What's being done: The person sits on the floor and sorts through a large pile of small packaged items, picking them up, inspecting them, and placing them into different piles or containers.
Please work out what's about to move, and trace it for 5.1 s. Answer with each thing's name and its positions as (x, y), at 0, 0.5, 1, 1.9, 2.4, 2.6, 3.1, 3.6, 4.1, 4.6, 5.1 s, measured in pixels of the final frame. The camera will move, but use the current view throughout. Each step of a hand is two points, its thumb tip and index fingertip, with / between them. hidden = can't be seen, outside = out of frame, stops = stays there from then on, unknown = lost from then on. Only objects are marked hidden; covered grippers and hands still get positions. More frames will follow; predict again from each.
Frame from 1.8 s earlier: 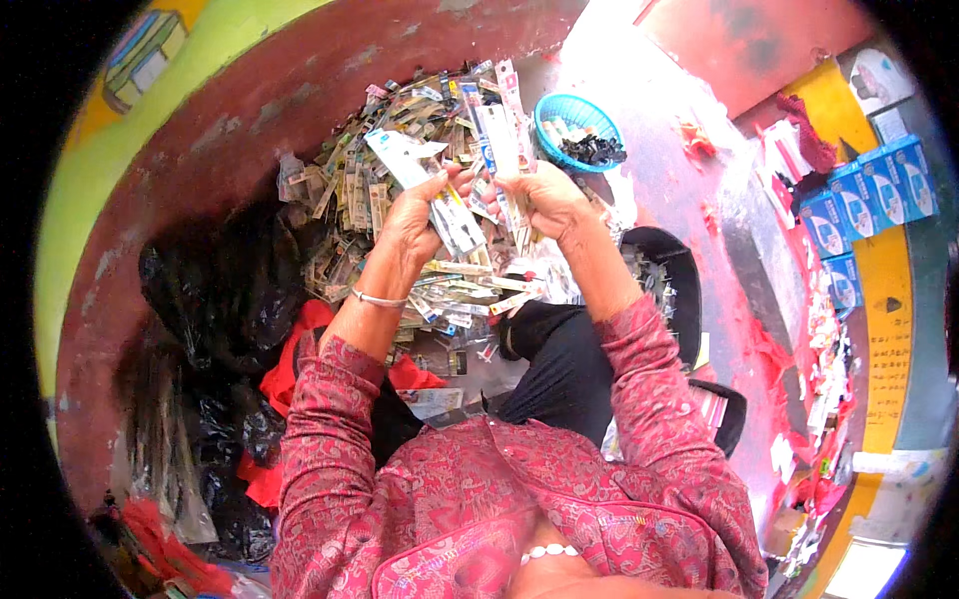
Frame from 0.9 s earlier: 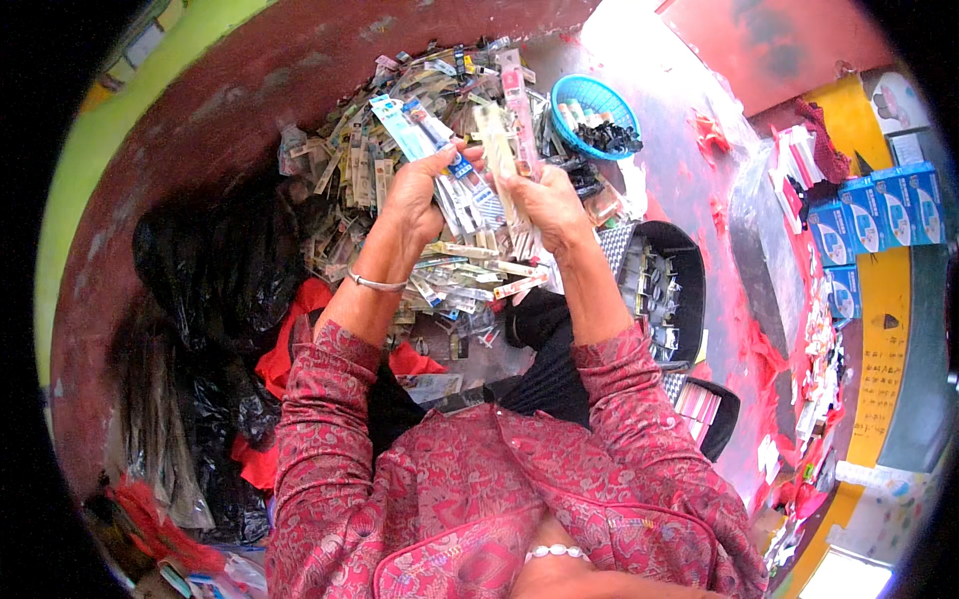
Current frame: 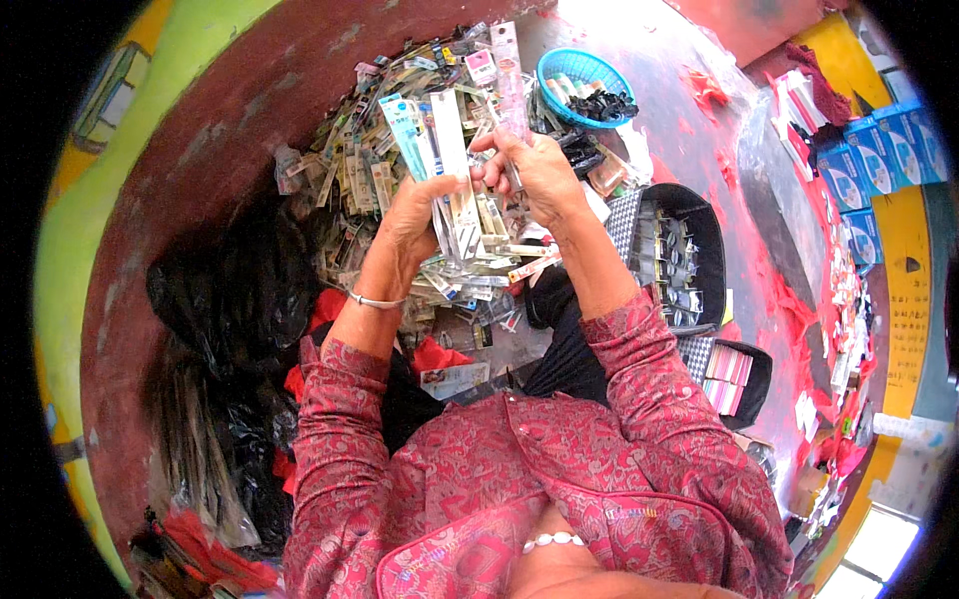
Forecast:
bundle of packaged pen refills: (441, 168) (410, 166) (400, 166) (385, 176) (443, 175) (423, 189) (419, 176) (382, 246) (426, 282) (412, 245) (430, 256)
white wiping cloth: hidden hidden hidden (661, 315) (615, 306) (628, 295) (394, 222) (487, 168) (377, 219) (474, 168) (475, 162)
pink pen refill packet: (511, 90) (468, 116) (449, 151) (432, 171) hidden hidden hidden (402, 237) (445, 311) (430, 249) (445, 264)
left hand: (464, 183)/(473, 168) (432, 159)/(442, 152) (424, 152)/(447, 160) (397, 157)/(407, 149) (461, 176)/(464, 168) (438, 180)/(449, 168) (466, 208)/(464, 187) (410, 246)/(417, 235) (451, 270)/(454, 258) (434, 247)/(437, 241) (450, 276)/(460, 264)
right hand: (499, 131)/(481, 151) (489, 144)/(465, 194) (465, 167)/(452, 216) (489, 212)/(501, 219) (620, 307)/(625, 308) (640, 289)/(640, 288) (435, 191)/(434, 174) (507, 108)/(513, 104) (399, 204)/(397, 194) (507, 106)/(498, 105) (489, 116)/(477, 117)

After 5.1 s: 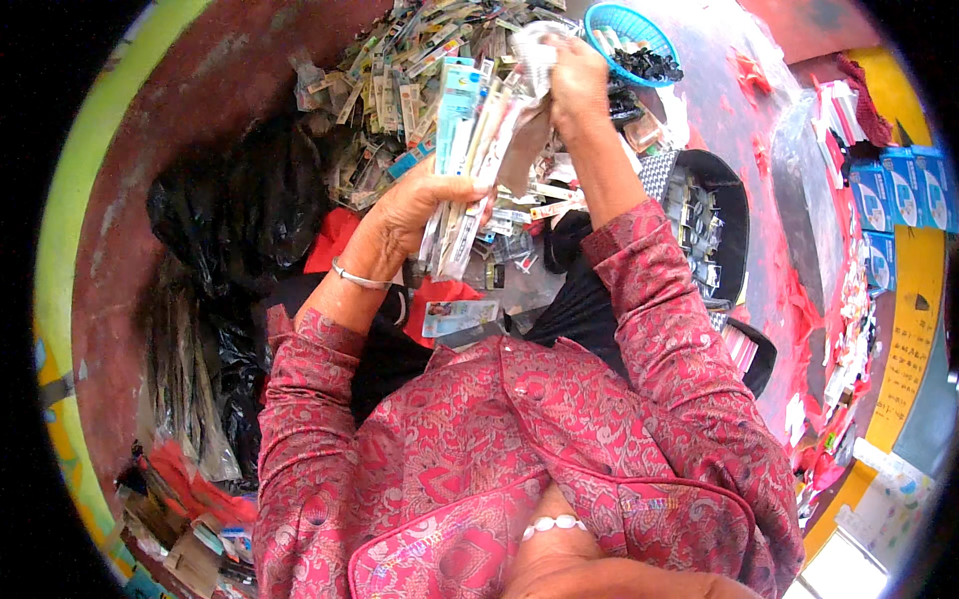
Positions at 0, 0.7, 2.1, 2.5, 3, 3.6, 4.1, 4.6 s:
bundle of packaged pen refills: (466, 162) (457, 129) (381, 121) (381, 98) (388, 97) (417, 83) (418, 81) (468, 141)
white wiping cloth: (535, 67) (460, 81) (450, 178) (506, 171) (464, 212) (485, 205) (505, 200) (474, 81)
pink pen refill packet: (482, 172) hidden (401, 127) (421, 99) (417, 108) (413, 89) (417, 104) (454, 154)
left hand: (487, 184)/(497, 176) (444, 107)/(475, 89) (378, 87)/(396, 85) (357, 55)/(386, 50) (388, 64)/(421, 68) (447, 72)/(435, 52) (423, 69)/(448, 55) (503, 145)/(509, 112)
right hand: (546, 38)/(532, 38) (467, 76)/(475, 60) (455, 171)/(447, 157) (481, 98)/(464, 118) (430, 165)/(439, 155) (450, 145)/(488, 128) (468, 130)/(476, 157) (481, 75)/(488, 59)

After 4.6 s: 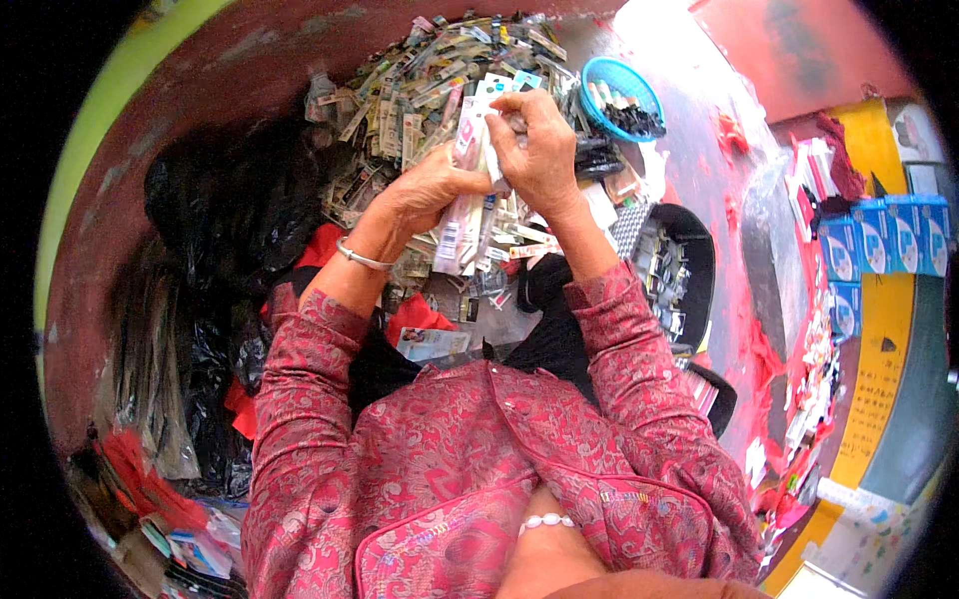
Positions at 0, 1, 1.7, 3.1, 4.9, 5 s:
bundle of packaged pen refills: (472, 177) (480, 185) (482, 164) (465, 227) (480, 182) (480, 181)
white wiping cloth: (502, 127) (572, 156) (563, 168) (467, 133) (558, 229) (558, 228)
left hand: (504, 185)/(511, 156) (496, 183)/(511, 165) (494, 187)/(505, 162) (495, 205)/(500, 177) (467, 141)/(488, 142) (466, 138)/(490, 140)
right hand: (493, 119)/(502, 106) (575, 92)/(555, 116) (554, 107)/(546, 120) (483, 139)/(485, 118) (503, 195)/(503, 206) (504, 195)/(504, 206)

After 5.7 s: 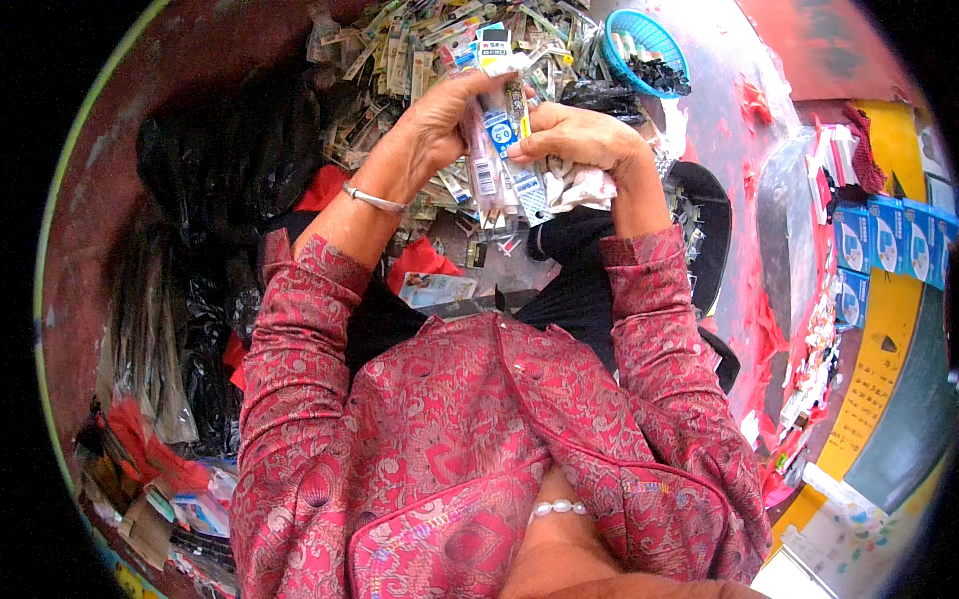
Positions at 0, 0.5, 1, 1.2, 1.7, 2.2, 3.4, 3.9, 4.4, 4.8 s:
bundle of packaged pen refills: (498, 132) (500, 127) (455, 87) (444, 84) (433, 67) (464, 80) (479, 76) (482, 75) (478, 90) (465, 82)
white wiping cloth: (578, 184) (586, 171) (473, 111) (488, 126) (454, 92) (536, 174) (574, 171) (547, 180) (549, 192) (595, 145)
left hand: (495, 67)/(509, 73) (493, 63)/(523, 68) (475, 59)/(486, 61) (436, 50)/(449, 53) (445, 47)/(453, 47) (438, 25)/(466, 20) (465, 59)/(500, 54) (472, 49)/(506, 52) (492, 67)/(510, 63) (478, 66)/(496, 47)
right hand: (514, 160)/(515, 159) (519, 135)/(522, 142) (496, 80)/(501, 72) (492, 125)/(496, 113) (470, 94)/(480, 86) (501, 71)/(479, 108) (554, 99)/(535, 91) (511, 99)/(499, 113) (488, 116)/(487, 137) (575, 60)/(553, 90)

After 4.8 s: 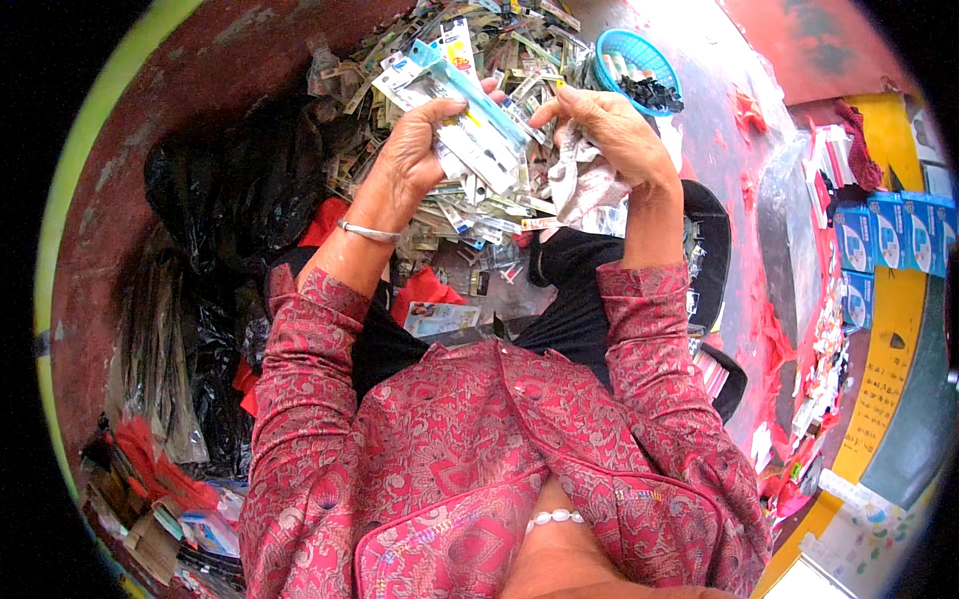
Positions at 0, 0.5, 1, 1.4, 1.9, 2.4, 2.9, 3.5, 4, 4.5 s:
bundle of packaged pen refills: (457, 120) (481, 146) (476, 139) (474, 143) (425, 114) (462, 123) (480, 139) (473, 141) (481, 160) (469, 152)
white wiping cloth: (581, 177) (498, 91) (494, 83) (549, 102) (479, 129) (532, 164) (528, 154) (571, 172) (548, 187) (534, 198)
left hand: (467, 104)/(486, 82) (484, 118)/(499, 107) (489, 107)/(500, 98) (493, 120)/(502, 111) (440, 100)/(452, 83) (468, 107)/(489, 94) (494, 112)/(502, 111) (473, 108)/(493, 107) (475, 107)/(493, 109) (465, 110)/(494, 103)
right hand: (557, 94)/(540, 125) (497, 95)/(505, 73) (508, 79)/(513, 75) (590, 49)/(582, 54) (485, 146)/(490, 137) (502, 102)/(502, 128) (499, 131)/(508, 128) (525, 113)/(511, 124) (496, 141)/(508, 162) (486, 143)/(493, 160)

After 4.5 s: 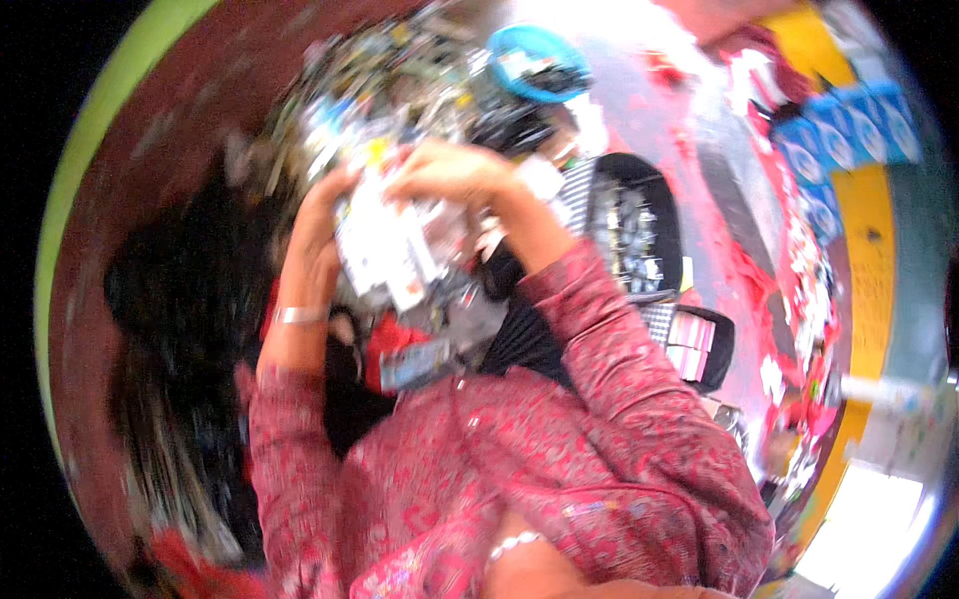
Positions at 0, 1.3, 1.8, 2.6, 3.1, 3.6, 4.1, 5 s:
bundle of packaged pen refills: (372, 210) (333, 196) (348, 186) (356, 199) (310, 200) (304, 204) (349, 211) (365, 198)
white wiping cloth: (447, 232) (436, 253) (438, 242) (438, 238) (465, 251) (454, 252) (444, 253) (444, 248)
left hand: (353, 173)/(382, 152) (309, 151)/(322, 132) (317, 144)/(339, 129) (342, 145)/(352, 146) (302, 160)/(307, 159) (284, 167)/(289, 166) (326, 159)/(340, 154) (357, 162)/(378, 138)
right hand: (383, 197)/(398, 208) (357, 216)/(375, 222) (380, 213)/(386, 216) (380, 202)/(390, 202) (390, 194)/(405, 216) (365, 221)/(377, 212) (365, 224)/(381, 232) (370, 197)/(391, 219)

